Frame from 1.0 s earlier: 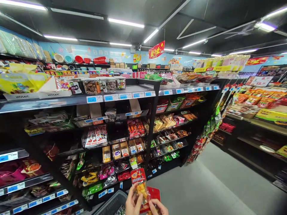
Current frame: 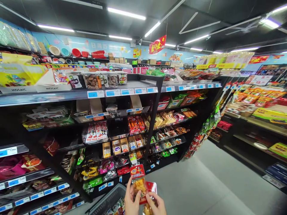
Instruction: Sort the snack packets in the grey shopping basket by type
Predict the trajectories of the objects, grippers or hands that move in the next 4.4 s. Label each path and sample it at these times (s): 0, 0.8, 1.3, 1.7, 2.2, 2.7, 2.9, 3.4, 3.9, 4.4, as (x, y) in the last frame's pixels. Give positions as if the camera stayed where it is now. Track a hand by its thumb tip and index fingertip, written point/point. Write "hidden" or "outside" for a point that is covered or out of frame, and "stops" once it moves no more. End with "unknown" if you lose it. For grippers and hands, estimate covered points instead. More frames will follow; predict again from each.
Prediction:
red-topped clear snack packet: (139, 184) (141, 195) (133, 198) (133, 196) (133, 193) (138, 189) (138, 189) (138, 187) (139, 187) (147, 183)
red-topped clear snack packet: (149, 201) (149, 200) (151, 209) outside outside outside outside outside outside (155, 206)
left hand: (140, 188)/(131, 175) (143, 200)/(142, 187) (126, 190)/(138, 190) unknown
right hand: (146, 195)/(145, 197) (145, 200)/(144, 200) (146, 206)/(146, 205) (145, 211)/(145, 210) (143, 214)/outside (145, 210)/outside (145, 209)/outside (144, 207)/outside (143, 206)/(144, 200) (151, 211)/(149, 195)

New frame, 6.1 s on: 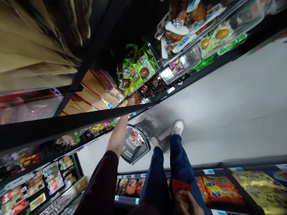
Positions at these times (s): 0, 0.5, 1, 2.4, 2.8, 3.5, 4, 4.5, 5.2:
red-topped clear snack packet: hidden (174, 201) outside outside outside outside outside outside outside

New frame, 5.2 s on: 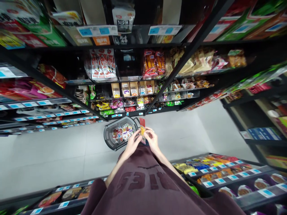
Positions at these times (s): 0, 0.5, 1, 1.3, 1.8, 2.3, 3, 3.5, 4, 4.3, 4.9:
red-topped clear snack packet: (143, 130) (138, 131) (142, 136) (143, 135) (144, 136) (142, 134) (142, 133) (141, 133) (141, 134) (143, 135) (144, 133)
left hand: (142, 136)/(142, 129) (137, 133)/(139, 130) (139, 134)/(140, 136) (139, 134)/(141, 135) (141, 135)/(142, 136) (142, 137)/(140, 135) (141, 135)/(139, 134) (138, 134)/(137, 133) (139, 135)/(137, 134) (138, 135)/(135, 136) (143, 139)/(141, 132)

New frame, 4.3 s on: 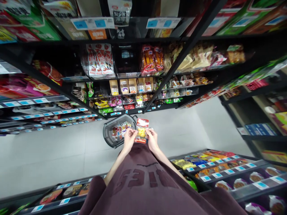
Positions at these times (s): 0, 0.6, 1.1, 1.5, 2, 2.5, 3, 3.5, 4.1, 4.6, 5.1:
red-topped clear snack packet: (142, 131) (143, 130) (141, 129) (138, 128) (138, 128) (141, 128) (142, 127) (141, 122) (148, 108) (146, 98) hidden
left hand: (137, 132)/(134, 133) (142, 136)/(140, 129) (138, 132)/(142, 128) (134, 130)/(141, 130) (134, 130)/(140, 129) (143, 137)/(140, 125) (140, 134)/(140, 126) (142, 132)/(142, 127) (143, 132)/(143, 130) (145, 150)/(146, 149) (148, 149)/(148, 150)
right hand: (146, 129)/(146, 131) (146, 129)/(147, 130) (143, 131)/(142, 129) (143, 131)/(143, 128) (144, 130)/(143, 128) (142, 130)/(141, 128) (145, 127)/(143, 127) (143, 128)/(143, 126) (150, 111)/(151, 111) (144, 98)/(145, 98) unknown

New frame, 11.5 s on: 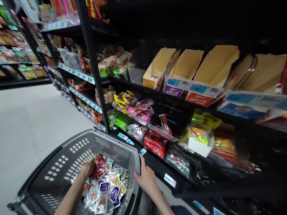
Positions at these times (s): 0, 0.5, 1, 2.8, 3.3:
grey shopping basket: (85, 179) (99, 190) (95, 187) (99, 185) (99, 185)
red-topped clear snack packet: hidden hidden hidden (112, 151) (96, 159)
red-topped clear snack packet: hidden hidden hidden (115, 158) (114, 152)
right hand: (137, 171)/(141, 154) (137, 171)/(142, 157) (134, 169)/(139, 154) (114, 147)/(114, 146) (113, 149)/(115, 146)

